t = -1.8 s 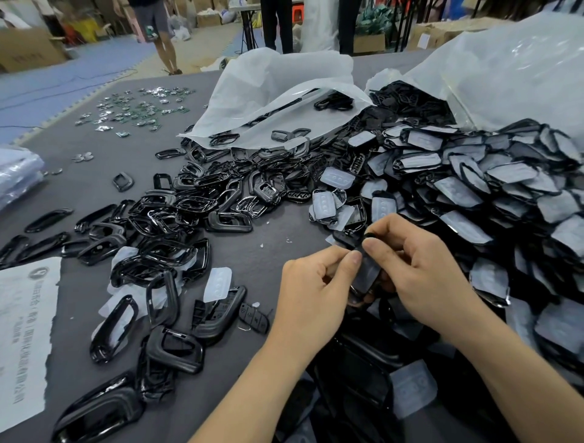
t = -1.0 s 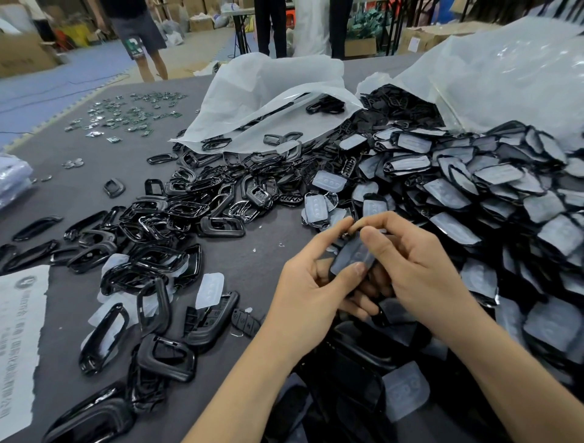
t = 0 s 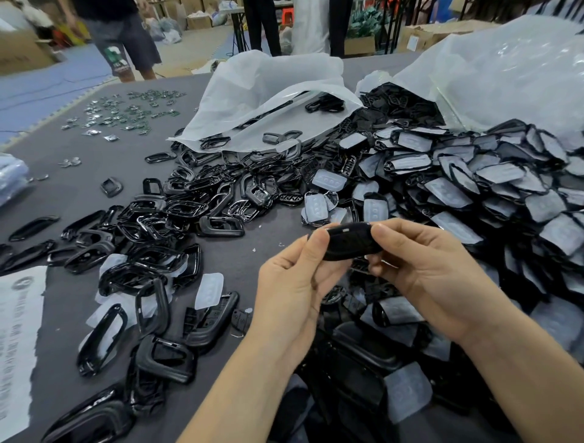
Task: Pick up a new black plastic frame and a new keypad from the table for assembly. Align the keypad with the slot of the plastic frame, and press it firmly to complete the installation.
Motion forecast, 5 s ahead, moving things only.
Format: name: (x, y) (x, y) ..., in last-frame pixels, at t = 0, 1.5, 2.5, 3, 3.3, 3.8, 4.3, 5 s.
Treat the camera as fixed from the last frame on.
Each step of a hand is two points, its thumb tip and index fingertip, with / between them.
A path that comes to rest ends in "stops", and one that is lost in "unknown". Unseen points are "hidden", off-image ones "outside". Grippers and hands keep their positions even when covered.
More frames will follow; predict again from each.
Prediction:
black key fob shell with translucent cover: (349, 241) (492, 180) (480, 229) stops
glossy black plastic frame: hidden (314, 286) (308, 290) (309, 257) (326, 246) (344, 241) (328, 240) (321, 234)
small black keypad: hidden hidden (359, 268) (346, 251) (349, 246) (355, 247) (341, 259) (347, 253)
left hand: (327, 233)/(350, 228) (234, 256)/(241, 217) (315, 309)/(301, 284) (299, 255)/(292, 260) (320, 251)/(330, 244) (348, 263)/(353, 254) (332, 250)/(340, 247) (330, 248)/(333, 246)
right hand: (374, 235)/(361, 241) (477, 196)/(481, 191) (347, 266)/(345, 249) (349, 250)/(349, 238) (345, 252)/(353, 250) (345, 259)/(360, 262) (343, 265)/(348, 255) (354, 255)/(350, 253)

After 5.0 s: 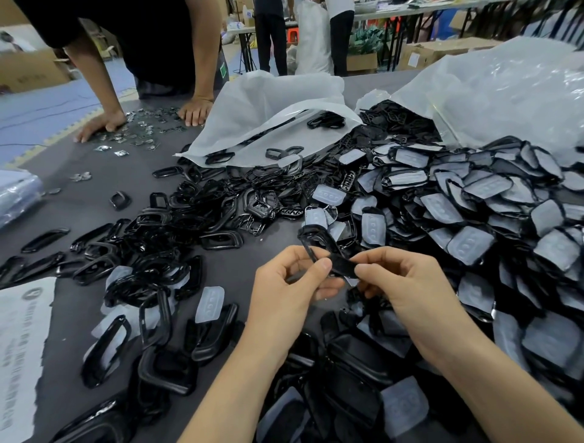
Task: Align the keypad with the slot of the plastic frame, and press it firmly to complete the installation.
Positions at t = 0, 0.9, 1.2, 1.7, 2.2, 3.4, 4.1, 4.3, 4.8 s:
glossy black plastic frame: (319, 247) (313, 248) (318, 247) (306, 262) (322, 252) (327, 260) (345, 261) (346, 263) (353, 261)
small black keypad: (343, 266) (346, 259) (347, 262) (356, 249) (370, 236) (348, 247) (348, 257) (350, 259) (355, 259)
left hand: (327, 261)/(330, 259) (329, 262)/(327, 262) (332, 264)/(334, 259) (302, 279)/(329, 250) (312, 278)/(348, 231) (332, 264)/(344, 233) (344, 274)/(344, 233) (345, 279)/(351, 235) (349, 275)/(358, 234)
right hand: (351, 268)/(346, 266) (362, 252)/(356, 258) (357, 261)/(352, 257) (374, 241)/(372, 242) (392, 234)/(387, 228) (356, 258)/(347, 245) (358, 265)/(350, 259) (355, 261)/(351, 261) (368, 259)/(353, 260)

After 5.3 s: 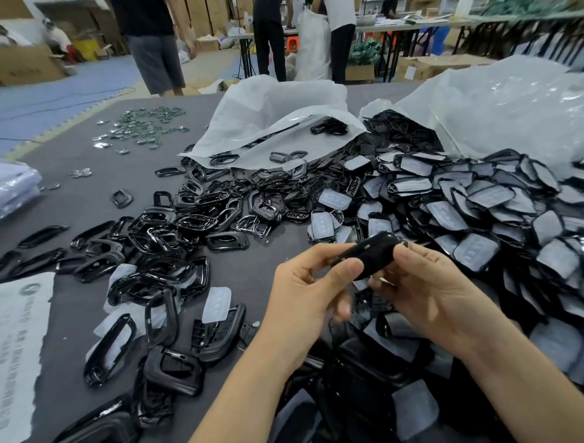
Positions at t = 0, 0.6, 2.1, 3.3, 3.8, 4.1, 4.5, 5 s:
glossy black plastic frame: (370, 255) (340, 265) (326, 252) (311, 266) (329, 266) stops
small black keypad: (372, 254) hidden (326, 250) (311, 264) (330, 264) stops
translucent keypad cover: (216, 305) (216, 305) (216, 305) (323, 231) (367, 259) (370, 267) (363, 270) (373, 267)
left hand: (365, 266)/(369, 255) (337, 255)/(338, 257) (323, 261)/(326, 250) (307, 273)/(307, 259) (333, 272)/(341, 255) (336, 272)/(345, 255) (331, 272)/(339, 253) (330, 273)/(341, 250)
right hand: (398, 253)/(365, 252) (347, 263)/(344, 261) (331, 241)/(333, 225) (326, 226)/(310, 200) (359, 257)/(370, 268) (365, 256)/(367, 242) (363, 257)/(368, 252) (397, 260)/(375, 254)

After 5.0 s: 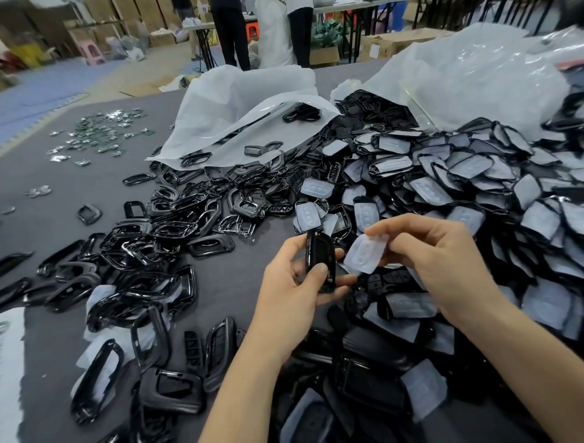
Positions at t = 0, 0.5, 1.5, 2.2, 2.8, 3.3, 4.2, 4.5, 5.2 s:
glossy black plastic frame: (320, 259) (324, 255) (350, 265) (360, 272) (374, 271) (369, 262) (358, 275) (358, 278) (351, 257)
translucent keypad cover: (365, 253) (363, 233) (355, 267) (362, 273) (373, 270) (369, 262) (357, 279) (358, 279) hidden
left hand: (322, 265)/(331, 240) (325, 260)/(337, 236) (353, 269)/(360, 233) (366, 276)/(379, 244) (386, 282)/(391, 242) (361, 266)/(372, 245) (346, 256)/(358, 276) (345, 253)/(360, 276) (345, 252)/(362, 246)
right hand: (388, 242)/(366, 240) (378, 230)/(370, 224) (352, 247)/(360, 248) (355, 255)/(363, 246) (362, 241)/(372, 240) (370, 231)/(384, 232) (358, 247)/(364, 238) (360, 243)/(356, 236) (362, 244)/(360, 247)

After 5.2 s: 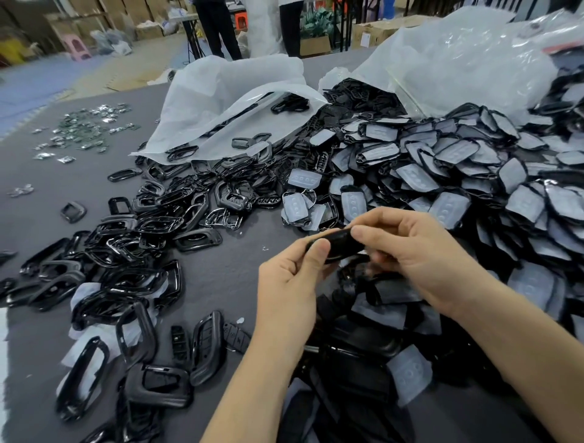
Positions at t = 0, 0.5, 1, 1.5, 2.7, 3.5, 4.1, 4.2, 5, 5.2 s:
glossy black plastic frame: (336, 246) (347, 245) (343, 251) (345, 250) (337, 244) (355, 244) (337, 250) (339, 252) stops
translucent keypad cover: hidden hidden hidden hidden hidden (355, 244) (335, 243) (336, 245) (341, 248) (343, 249)
left hand: (329, 240)/(346, 234) (322, 239)/(348, 234) (320, 244)/(342, 241) (322, 242)/(345, 238) (327, 238)/(343, 230) (343, 269)/(357, 209) (345, 253)/(361, 228) (344, 256)/(362, 231) (345, 256)/(351, 228) (346, 256)/(347, 226)
right hand: (347, 232)/(345, 236) (358, 229)/(354, 243) (354, 231)/(345, 253) (356, 230)/(336, 252) (353, 246)/(361, 248) (357, 222)/(356, 215) (340, 237)/(338, 226) (341, 238)/(339, 231) (344, 237)/(348, 225) (344, 236)/(348, 223)

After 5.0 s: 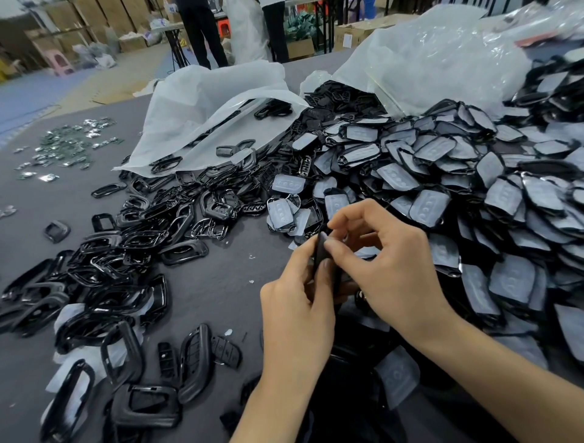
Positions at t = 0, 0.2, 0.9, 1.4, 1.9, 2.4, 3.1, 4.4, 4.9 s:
glossy black plastic frame: (326, 259) (325, 259) (337, 263) (337, 265) (335, 268) (323, 261) (398, 214) hidden hidden
translucent keypad cover: (323, 253) (325, 253) (338, 261) (338, 265) (334, 268) (323, 261) (398, 214) hidden hidden
glossy black plastic frame: hidden hidden hidden hidden hidden hidden hidden (297, 267) (305, 248)
left hand: (328, 261)/(333, 232) (329, 260)/(329, 230) (334, 262)/(346, 234) (330, 269)/(343, 223) (351, 275)/(346, 224) (332, 265)/(336, 217) (316, 253)/(319, 226) (301, 248)/(301, 244) (292, 253)/(299, 243)
right hand: (326, 242)/(327, 230) (326, 240)/(328, 228) (340, 250)/(334, 235) (336, 250)/(343, 235) (334, 258)/(347, 243) (330, 248)/(327, 253) (397, 189)/(403, 207) (310, 270)/(305, 252) (324, 243)/(320, 234)

